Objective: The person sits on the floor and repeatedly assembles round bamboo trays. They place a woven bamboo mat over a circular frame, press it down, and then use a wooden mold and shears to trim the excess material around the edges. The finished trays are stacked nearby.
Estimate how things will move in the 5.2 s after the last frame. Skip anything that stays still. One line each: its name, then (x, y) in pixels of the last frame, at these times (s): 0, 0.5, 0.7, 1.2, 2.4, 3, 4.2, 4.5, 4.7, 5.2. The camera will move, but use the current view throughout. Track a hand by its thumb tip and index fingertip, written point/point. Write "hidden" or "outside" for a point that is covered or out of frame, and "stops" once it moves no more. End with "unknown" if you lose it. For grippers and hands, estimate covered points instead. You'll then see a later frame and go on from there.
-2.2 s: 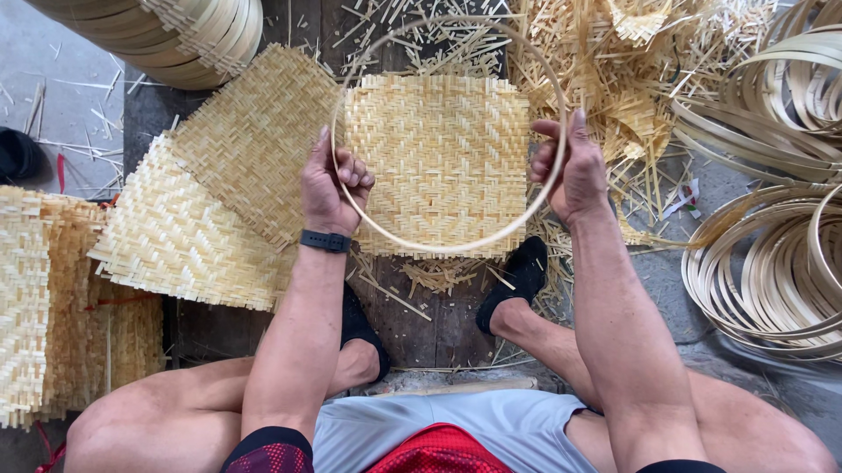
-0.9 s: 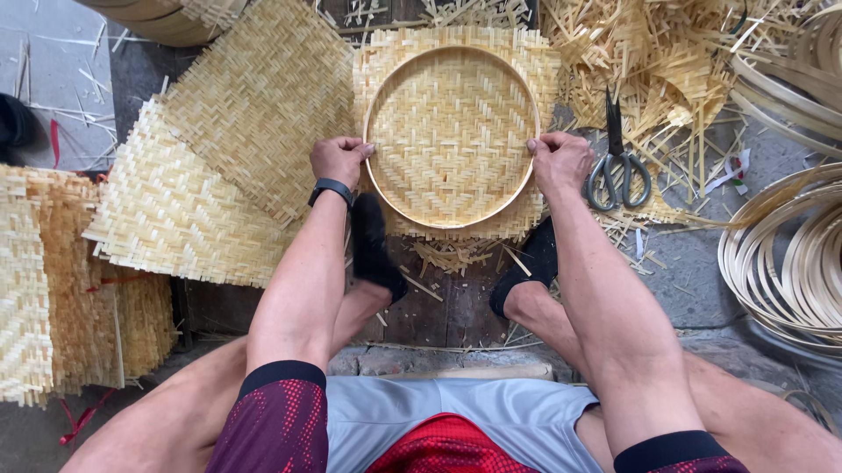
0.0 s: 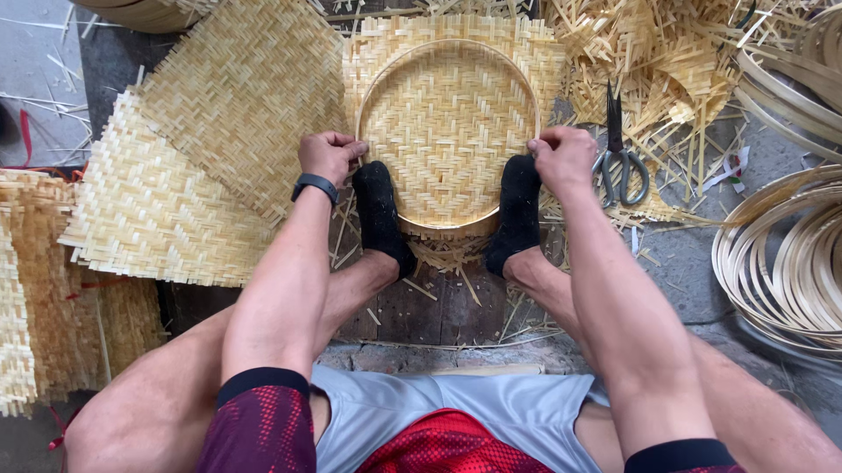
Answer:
bamboo hoop: (447, 134) (452, 127) (450, 127) (447, 134) (444, 143) (444, 137) (455, 143) (456, 148) (457, 149) (454, 142)
woven bamboo mat: (451, 126) (456, 117) (456, 116) (448, 130) (444, 143) (442, 139) (445, 148) (446, 152) (448, 153) (452, 142)
left hand: (364, 144)/(354, 141) (442, 40)/(437, 35) (437, 38)/(435, 36) (439, 49)/(436, 53) (441, 44)/(431, 57) (409, 54)/(392, 40) (361, 130)/(365, 155) (362, 132)/(365, 153) (362, 134)/(365, 155) (373, 130)/(370, 144)
right hand: (524, 139)/(541, 127) (405, 219)/(411, 169) (406, 221)/(410, 172) (456, 55)/(460, 42) (521, 72)/(506, 111) (399, 38)/(406, 59) (359, 99)/(410, 92) (359, 101)/(409, 95) (360, 101)/(407, 96) (490, 42)/(496, 50)

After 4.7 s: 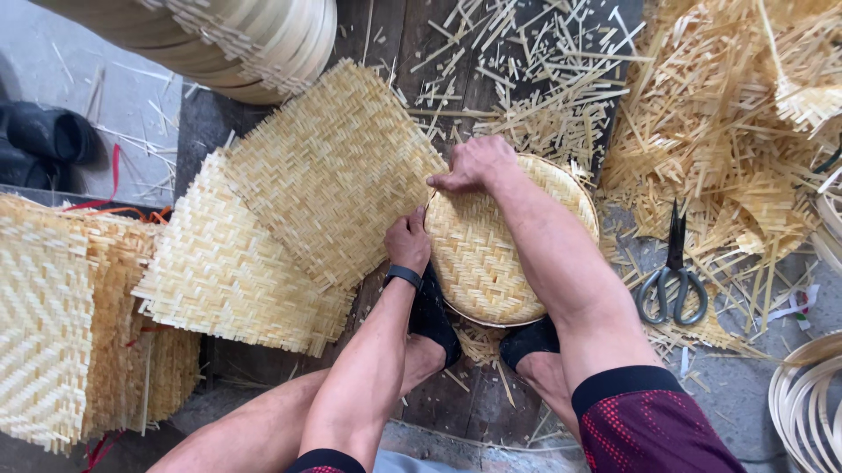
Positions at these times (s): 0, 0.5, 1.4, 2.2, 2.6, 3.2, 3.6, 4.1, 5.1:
bamboo hoop: (512, 240) (510, 233) (538, 235) (508, 221) (516, 250) (518, 252) (533, 263) (525, 259) (521, 249)
woven bamboo mat: (503, 243) (509, 233) (539, 234) (508, 219) (517, 247) (522, 251) (538, 262) (528, 258) (524, 250)
round wooden mold: hidden hidden hidden hidden (517, 247) (517, 250) (534, 262) (525, 259) (520, 249)
black shears: (674, 271) (674, 271) (674, 271) (674, 271) (674, 271) (674, 271) (674, 271) (657, 260) (622, 262)
left hand: (420, 208)/(418, 224) (432, 207)/(426, 217) (453, 223)/(439, 214) (415, 189)/(425, 204) (415, 190)/(441, 188) (502, 260)/(454, 223) (504, 266)/(493, 224) (578, 261)/(532, 209) (549, 291)/(561, 239)
right hand: (426, 185)/(471, 183) (565, 151)/(568, 153) outside (596, 223)/(595, 229) (659, 235)/(610, 225) (531, 248)/(548, 200) (548, 263)/(569, 218) (642, 290)/(672, 283) (613, 272)/(643, 269)

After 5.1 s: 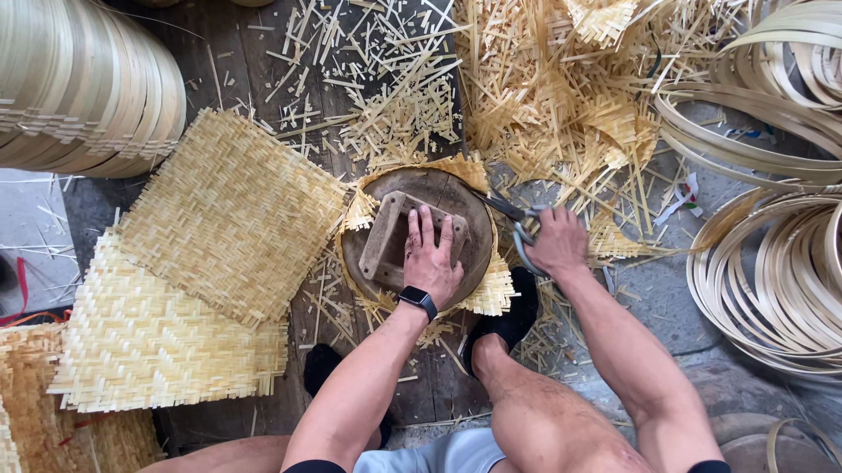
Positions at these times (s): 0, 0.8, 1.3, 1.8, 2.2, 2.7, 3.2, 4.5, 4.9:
bamboo hoop: (417, 238) (419, 240) (421, 245) (418, 248) (417, 254) stops
woven bamboo mat: (420, 238) (419, 243) (421, 245) (418, 248) (417, 254) stops
round wooden mold: (416, 238) (419, 239) (421, 244) (418, 247) (417, 253) stops
black shears: (518, 217) (527, 217) (524, 213) (514, 209) (522, 213) (525, 223) (518, 220) (494, 214) (482, 207)
left hand: (459, 267)/(447, 215) (432, 288)/(458, 246) (460, 277)/(422, 234) (454, 293)/(434, 240) (442, 304)/(436, 249) (414, 312)/(435, 263) (444, 293)/(425, 246) (435, 300)/(446, 247) (426, 307)/(451, 260)
right hand: (514, 229)/(540, 217) (526, 227)/(551, 226) (524, 227)/(552, 217) (521, 223)/(545, 207) (525, 214)/(538, 211) (519, 223)/(545, 214) (520, 221)/(537, 212) (509, 217)/(520, 202) (498, 214)/(504, 183)

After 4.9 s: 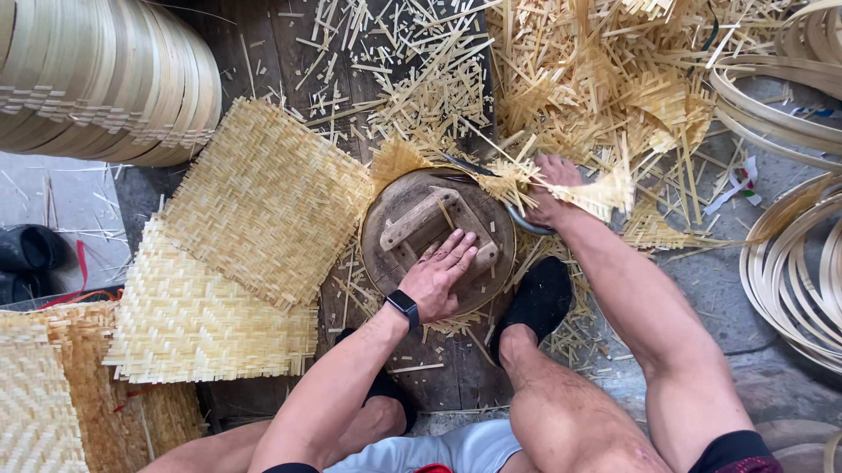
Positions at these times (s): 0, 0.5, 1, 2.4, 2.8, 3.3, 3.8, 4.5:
bamboo hoop: (438, 243) (432, 243) (440, 243) (445, 251) (444, 250) (452, 240) (456, 240) (441, 245)
woven bamboo mat: (438, 243) (432, 243) (440, 243) (445, 251) (444, 250) (452, 240) (456, 240) (441, 245)
round wooden mold: (438, 242) (432, 241) (440, 243) (445, 250) (444, 250) (452, 241) (456, 242) (441, 247)
black shears: (510, 193) (515, 190) (517, 197) (530, 194) (536, 145) (627, 150) stops
woven mat offcut: hidden hidden hidden (566, 207) (546, 180) (535, 235) (547, 213) (580, 98)
left hand: (448, 293)/(475, 246) (487, 257)/(449, 225) (493, 281)/(463, 229) (429, 304)/(460, 275) (434, 307)/(464, 274) (461, 182)/(460, 179) (478, 173)/(467, 171) (386, 206)/(377, 204)
right hand: (527, 200)/(535, 167) (533, 195)/(533, 174) (521, 200)/(544, 173) (563, 206)/(573, 187) (579, 165)/(578, 155) (592, 192)/(609, 182) (513, 229)/(519, 229) (711, 90)/(679, 80)

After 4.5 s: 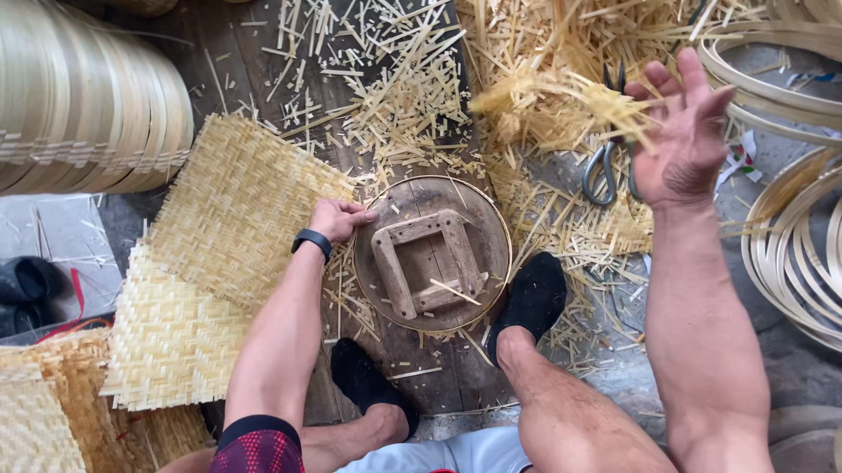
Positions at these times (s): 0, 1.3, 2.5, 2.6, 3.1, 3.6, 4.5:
bamboo hoop: (432, 254) (430, 226) (410, 219) (401, 211) (486, 204) (299, 165) (409, 220)
woven bamboo mat: (432, 254) (430, 226) (410, 219) (401, 211) (481, 200) (299, 165) (409, 220)
round wooden mold: (432, 255) (427, 228) (411, 220) (405, 213) (496, 237) (475, 240) hidden
left hand: (373, 217)/(365, 214) (365, 273)/(362, 275) (380, 278)/(369, 284) (371, 272)/(354, 276) (435, 274)/(416, 225) (184, 189)/(223, 204) (492, 275)/(483, 242)
right hand: (696, 93)/(663, 78) (499, 251)/(501, 247) (547, 192)/(532, 194) (484, 232)/(484, 214) (513, 228)/(503, 206) (558, 254)/(507, 217) (521, 263)/(521, 258)

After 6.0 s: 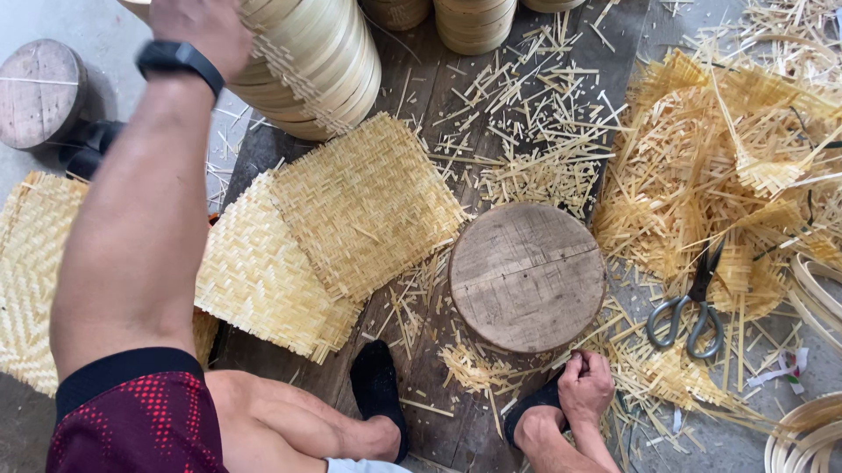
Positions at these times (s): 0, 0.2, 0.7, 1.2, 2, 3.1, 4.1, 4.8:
woven bamboo mat: (367, 205) (367, 205) (355, 194) (479, 176) (514, 279) (577, 304) (517, 273) (516, 266)
left hand: (237, 21)/(232, 14) (341, 156)/(352, 138) (377, 276)/(370, 246) (424, 253)/(436, 243) (445, 263)/(434, 259) (534, 360)/(536, 356) (455, 260)/(446, 251) (456, 256)/(429, 235)
right hand: (576, 353)/(576, 351) (574, 351)/(572, 349) (564, 350)/(564, 350) (566, 345)/(565, 344) (585, 329)/(584, 327) (512, 317)/(526, 282) (664, 306)/(696, 294) outside

